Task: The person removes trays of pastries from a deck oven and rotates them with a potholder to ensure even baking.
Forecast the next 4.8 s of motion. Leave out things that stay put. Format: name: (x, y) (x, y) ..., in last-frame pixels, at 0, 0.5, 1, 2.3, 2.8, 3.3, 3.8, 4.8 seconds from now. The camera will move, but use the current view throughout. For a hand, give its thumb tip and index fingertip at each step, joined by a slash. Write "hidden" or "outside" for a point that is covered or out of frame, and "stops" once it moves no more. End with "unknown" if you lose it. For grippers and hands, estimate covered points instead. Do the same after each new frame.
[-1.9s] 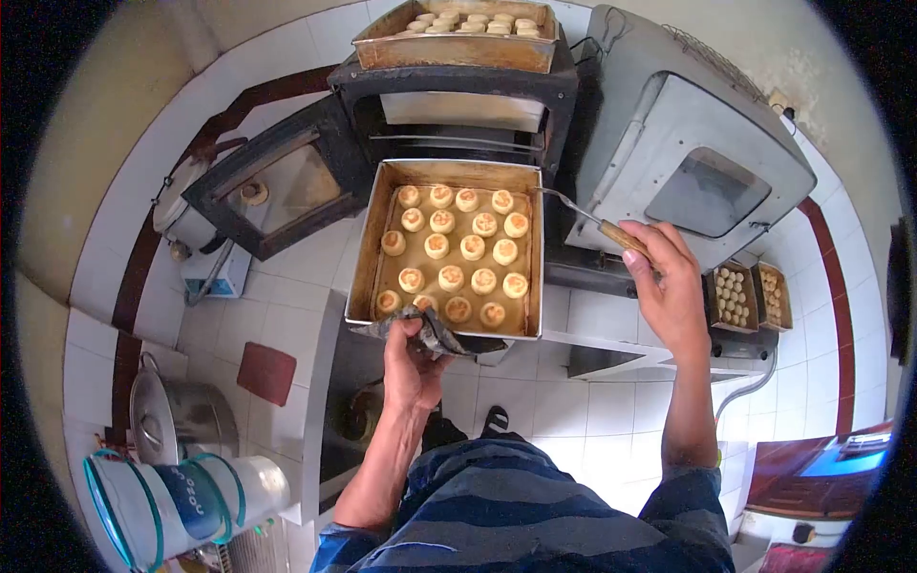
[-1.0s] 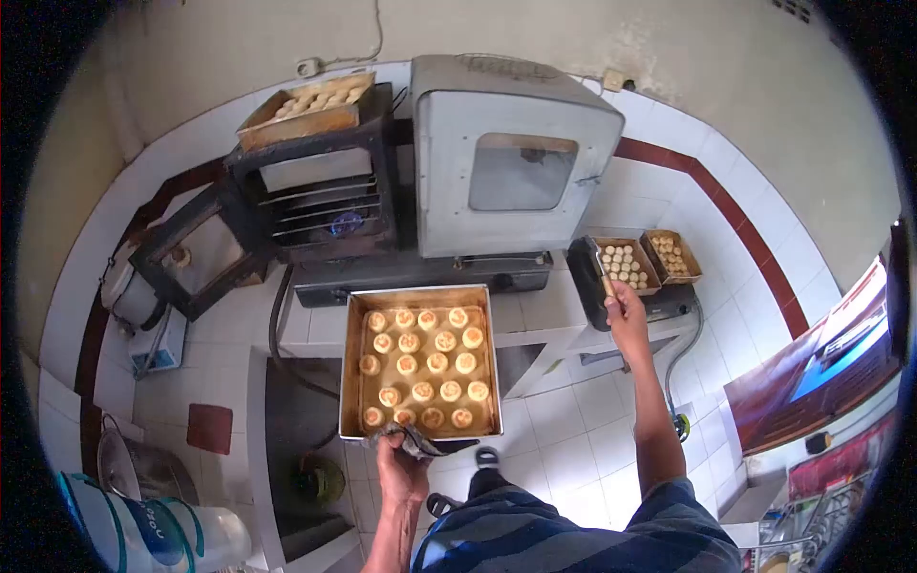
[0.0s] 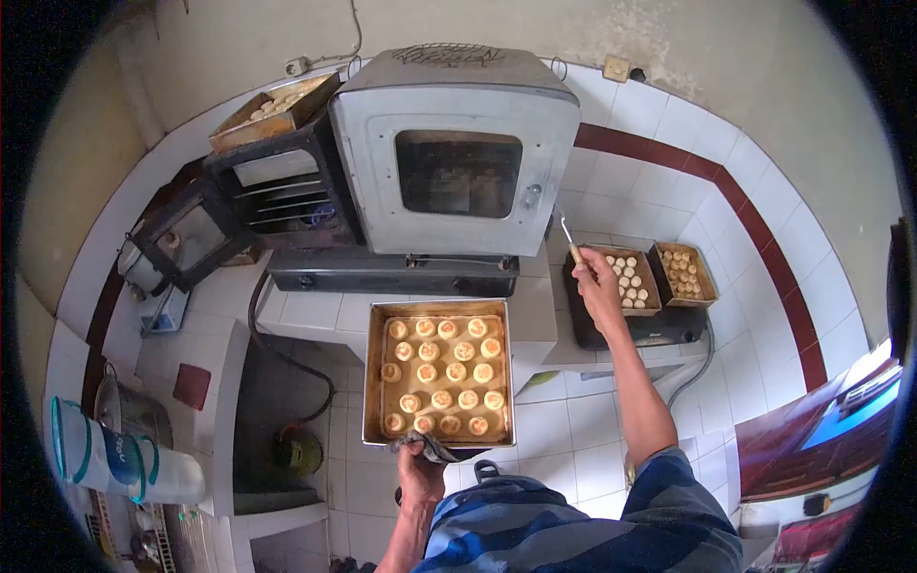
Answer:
square tray of browned pastries: (440, 372) (431, 370) (425, 369) (423, 364) (444, 213) (466, 204) (465, 161) (458, 157)
dark cloth potholder: (428, 448) (422, 439) (415, 439) (414, 448) (424, 283) (450, 246) (449, 179) (443, 175)
small wooden-handled metal spatula: (570, 242) (546, 261) (483, 279) (569, 302) (615, 284) (622, 326) (630, 309) (627, 308)
light grey oven door with window: (457, 172) (436, 175) (396, 178) (266, 248) stops
left hand: (414, 442)/(424, 421) (409, 435)/(418, 423) (400, 431)/(413, 419) (389, 439)/(402, 420) (400, 256)/(418, 254) (435, 219)/(443, 216) (441, 152)/(447, 157) (434, 158)/(439, 164)
right hand: (578, 266)/(578, 254) (560, 286)/(560, 272) (505, 302)/(502, 286) (598, 354)/(595, 317) (629, 322)/(626, 304) (632, 359)/(632, 341) (639, 339)/(638, 324) (641, 340)/(637, 326)

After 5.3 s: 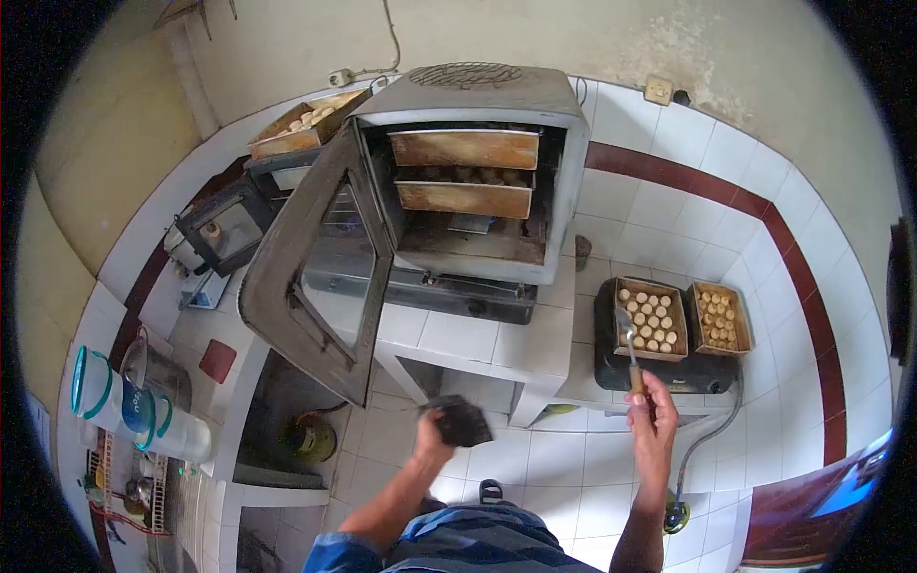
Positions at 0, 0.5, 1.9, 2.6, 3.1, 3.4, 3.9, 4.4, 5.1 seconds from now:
dark cloth potholder: (460, 421) (303, 382) (343, 332) (338, 311) (342, 308) (347, 310) (338, 307) (312, 304) (264, 248)
small wooden-handled metal spatula: (632, 355) (627, 333) (543, 247) (554, 222) (576, 198) (580, 202) (577, 205) (444, 193) (280, 180)
light grey oven door with window: (324, 266) (335, 261) (451, 204) (451, 194) stops
left hand: (440, 408)/(455, 399) (288, 380)/(292, 368) (310, 341)/(334, 322) (304, 321)/(329, 304) (311, 314)/(330, 303) (314, 317)/(332, 306) (304, 314)/(316, 311) (271, 299)/(302, 294) (248, 246)/(268, 237)
right hand: (637, 397)/(641, 374) (610, 376)/(619, 357) (517, 256)/(525, 260) (527, 233)/(531, 238) (543, 213)/(551, 221) (545, 215)/(553, 224) (547, 218)/(554, 223) (432, 220)/(440, 209) (287, 203)/(281, 183)

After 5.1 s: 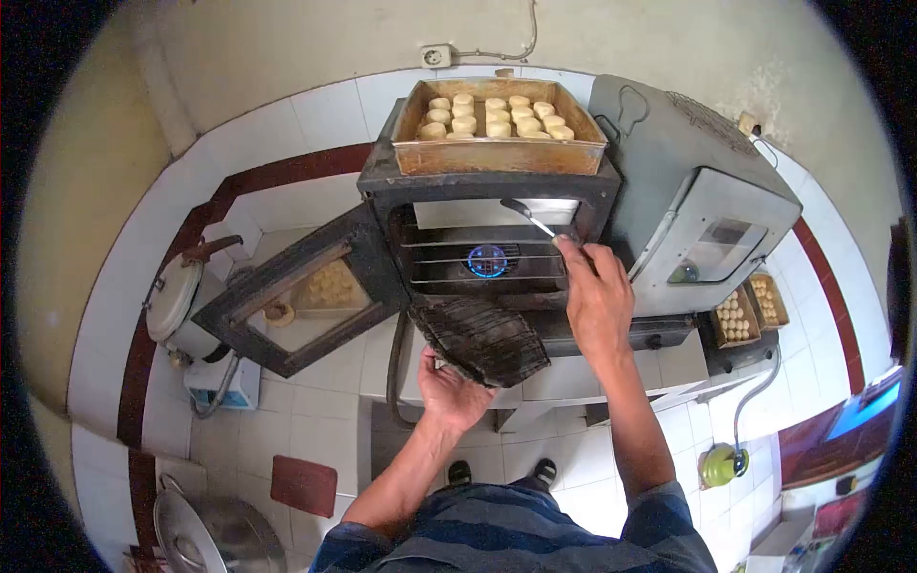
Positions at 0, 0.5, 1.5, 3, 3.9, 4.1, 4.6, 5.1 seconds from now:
shiny silver tray of pale pastries: (494, 213) (494, 213) (494, 237) (492, 382) (493, 349) (497, 335) (507, 307) (504, 293)
dark cloth potholder: (479, 340) (474, 302) (483, 262) (470, 474) (439, 415) (439, 393) (435, 348) (436, 331)
small wooden-handled metal spatula: (547, 231) (540, 215) (574, 272) (682, 332) (659, 419) (633, 419) (595, 402) (572, 390)
left hand: (434, 341)/(475, 319) (428, 298)/(475, 277) (478, 240)/(492, 247) (456, 463)/(465, 435) (432, 397)/(446, 381) (429, 370)/(447, 357) (432, 318)/(451, 313) (431, 299)/(445, 301)
right hand: (576, 272)/(564, 239) (562, 240)/(549, 219) (614, 303)/(600, 280) (701, 356)/(702, 334) (672, 435)/(673, 416) (649, 437)/(649, 417) (611, 422)/(610, 403) (591, 408)/(590, 392)

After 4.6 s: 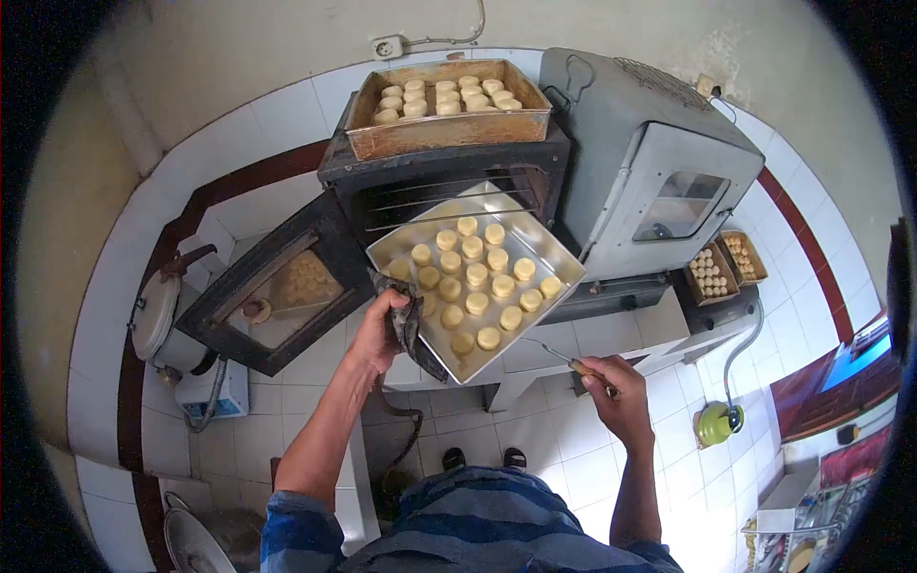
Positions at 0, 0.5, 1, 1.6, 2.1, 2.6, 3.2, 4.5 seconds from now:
shiny silver tray of pale pastries: (474, 278) (471, 266) (469, 265) (465, 252) (444, 231) (445, 213) (461, 219) (461, 219)
dark cloth potholder: (408, 324) (408, 308) (403, 313) (405, 326) (408, 353) (418, 358) (437, 326) (431, 202)
small wooden-handled metal spatula: (570, 361) (545, 351) (501, 363) (505, 334) (490, 289) (498, 256) (519, 202) (526, 117)
left hand: (401, 295)/(421, 289) (399, 277)/(415, 279) (399, 283)/(414, 289) (373, 276)/(406, 279) (360, 345)/(401, 335) (376, 360)/(406, 343) (383, 317)/(413, 306) (399, 184)/(441, 164)
right hand: (588, 380)/(585, 360) (567, 366)/(563, 351) (528, 374)/(521, 361) (526, 352)/(521, 334) (512, 309)/(506, 291) (520, 273)/(515, 257) (558, 234)/(551, 210) (571, 108)/(571, 99)

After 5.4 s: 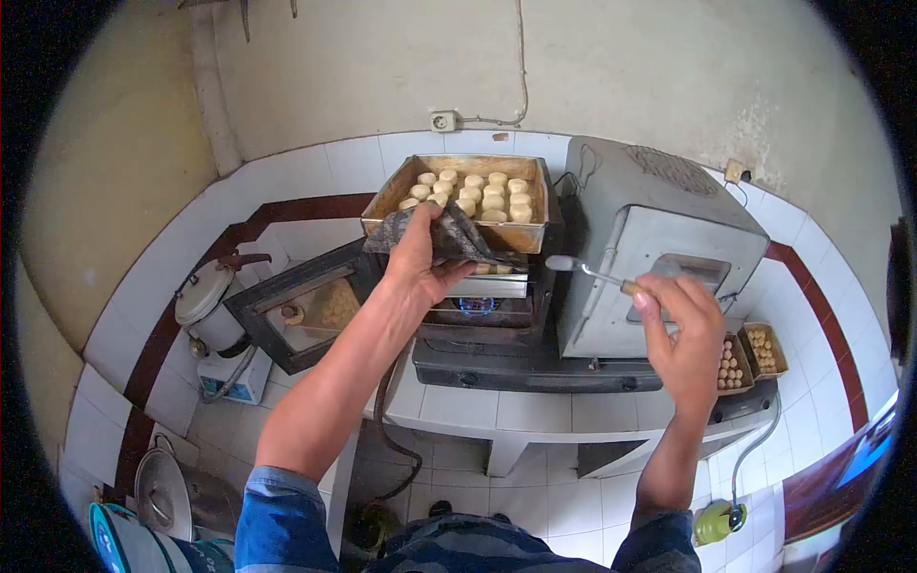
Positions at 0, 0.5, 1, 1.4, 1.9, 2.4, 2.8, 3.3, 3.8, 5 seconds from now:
tarnished deep tray of pale pastries: (461, 205) (440, 251) (427, 331) (440, 316) (453, 288) (464, 276) (461, 266) (466, 257) stops
dark cloth potholder: (444, 235) (426, 318) (400, 411) (428, 387) (440, 336) (447, 304) (427, 335) (284, 410) (253, 364) (402, 418)
small wooden-handled metal spatula: (605, 278) (623, 323) (620, 332) (613, 349) (566, 368) (515, 335) (500, 304) (495, 282) (506, 295) (601, 330)
black oven door with window: (305, 309) (305, 309) (305, 309) (305, 309) (305, 309) (305, 309) (305, 309) (305, 309) (315, 307) (439, 318)
left hand: (441, 206)/(450, 218) (398, 275)/(420, 272) (383, 380)/(403, 367) (408, 362)/(415, 354) (429, 311)/(438, 312) (441, 284)/(451, 288) (404, 321)/(418, 317) (257, 408)/(268, 396) (234, 361)/(242, 352) (362, 434)/(372, 419)
right hand: (644, 297)/(647, 283) (652, 339)/(656, 329) (646, 346)/(649, 335) (642, 360)/(643, 348) (594, 388)/(592, 370) (532, 357)/(532, 337) (524, 328)/(523, 312) (515, 304)/(515, 289) (524, 320)/(529, 304) (592, 359)/(600, 348)

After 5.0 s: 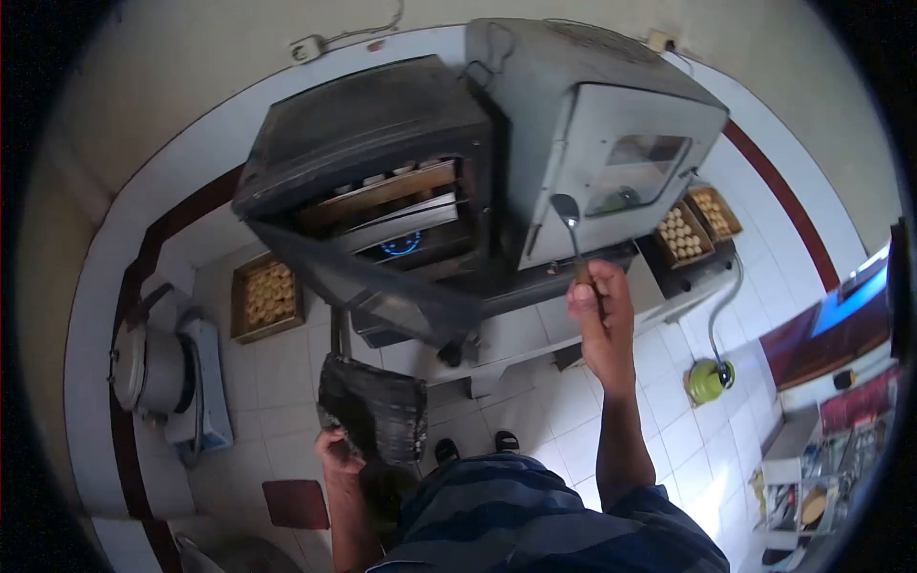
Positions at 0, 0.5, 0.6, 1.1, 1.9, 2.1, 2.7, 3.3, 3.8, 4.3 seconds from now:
brown tray of unbaked pastries: (682, 235) (682, 235) (682, 235) (682, 235) (682, 235) (682, 235) (682, 235) (683, 230) (700, 245) (758, 276)
dark cloth potholder: (372, 407) (372, 417) (372, 417) (371, 414) (392, 410) (414, 398) (495, 402) (536, 384) (550, 373) (546, 395)
small wooden-handled metal spatula: (576, 246) (508, 248) (507, 240) (498, 219) (614, 306) (687, 315) (703, 267) (698, 260) (724, 278) hidden
black oven door with window: (365, 279) (377, 237) (377, 229) stops
left hand: (342, 444)/(343, 422) (340, 447)/(350, 422) (340, 445)/(348, 419) (339, 439)/(348, 414) (347, 428)/(365, 414) (362, 422)/(383, 405) (463, 423)/(466, 407) (521, 406)/(508, 385) (526, 391)/(526, 369) (500, 414)/(516, 399)
right hand: (576, 286)/(579, 267) (480, 270)/(489, 269) (478, 260)/(487, 262) (473, 230)/(476, 228) (595, 315)/(590, 310) (665, 329)/(664, 326) (688, 267)/(684, 278) (684, 256)/(686, 261) (709, 277)/(708, 279) (780, 334)/(774, 332)

